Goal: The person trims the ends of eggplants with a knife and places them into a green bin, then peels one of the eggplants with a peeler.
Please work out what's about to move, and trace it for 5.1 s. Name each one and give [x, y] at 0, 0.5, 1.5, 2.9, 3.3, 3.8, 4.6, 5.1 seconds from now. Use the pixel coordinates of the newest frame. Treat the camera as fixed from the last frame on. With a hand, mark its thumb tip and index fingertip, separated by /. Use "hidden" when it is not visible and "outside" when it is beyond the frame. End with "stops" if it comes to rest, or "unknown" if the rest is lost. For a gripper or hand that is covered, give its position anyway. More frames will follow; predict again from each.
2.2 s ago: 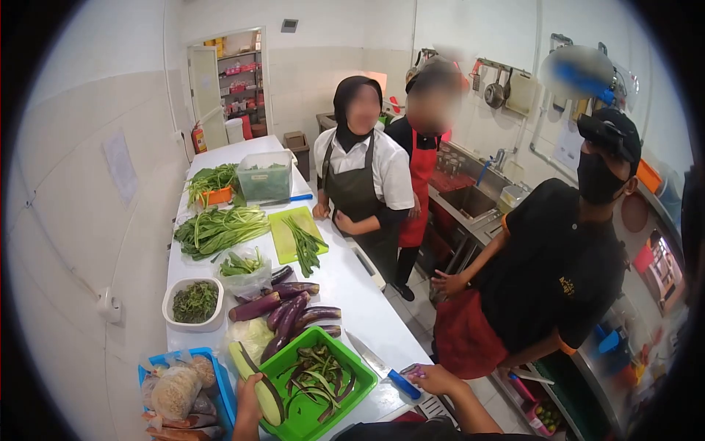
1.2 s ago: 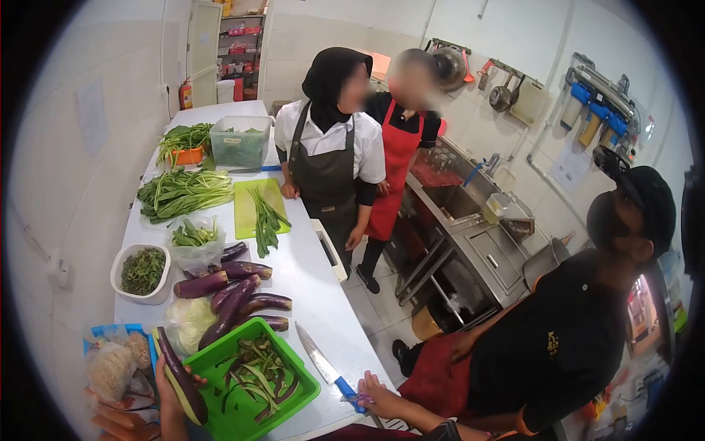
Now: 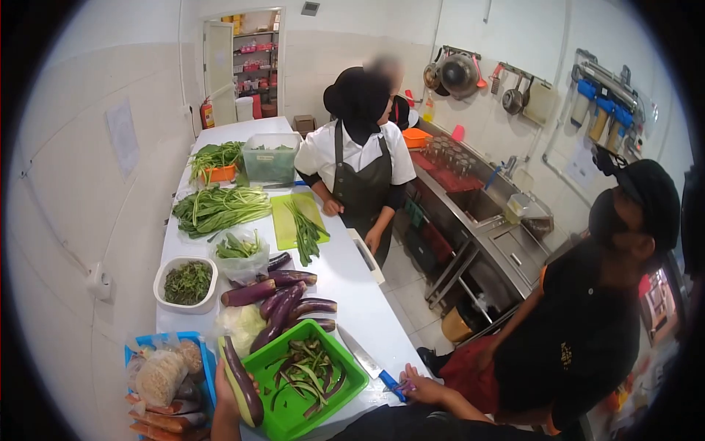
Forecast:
partly peeled eggplant: [241, 383] [243, 383] [248, 381] [249, 381] [254, 385] [265, 386] stops
purple peeler: [404, 387] [405, 386] [406, 384] [411, 383] [419, 366] [480, 399] [505, 348] [519, 306]
left hand: [216, 356]/[239, 365] [218, 358]/[243, 368] [237, 374]/[254, 376] [236, 363]/[254, 369] [240, 357]/[259, 368] [257, 356]/[275, 366] [257, 367]/[272, 381] [255, 365]/[271, 376]
right hand: [401, 394]/[400, 371] [401, 393]/[401, 372] [400, 381]/[399, 378] [405, 389]/[404, 387] [414, 370]/[414, 362] [473, 401]/[473, 391] [465, 345]/[472, 293] [506, 292]/[524, 261]

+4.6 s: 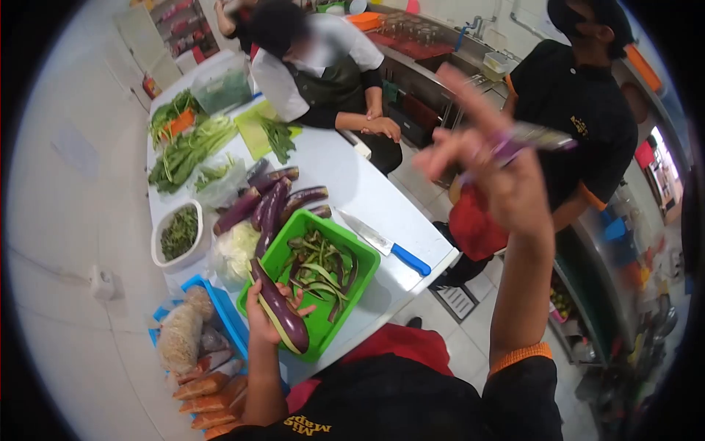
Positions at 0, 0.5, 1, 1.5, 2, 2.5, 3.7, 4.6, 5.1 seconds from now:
partly peeled eggplant: [280, 309] [276, 304] [268, 305] [268, 302] [272, 301] [267, 301] hidden [285, 305] [277, 298]
purple peeler: [518, 143] [514, 81] [490, 205] [494, 248] [496, 280] [475, 310] hidden [271, 254] [251, 250]
left hand: [258, 281]/[277, 290] [257, 280]/[276, 286] [251, 286]/[269, 293] [252, 282]/[269, 289] [252, 278]/[268, 285] [242, 282]/[265, 278] unknown
right hand: [461, 145]/[446, 80] [488, 65]/[498, 35] [472, 209]/[475, 207] [464, 297]/[468, 299] [477, 284]/[485, 284] [458, 314]/[464, 313] unknown

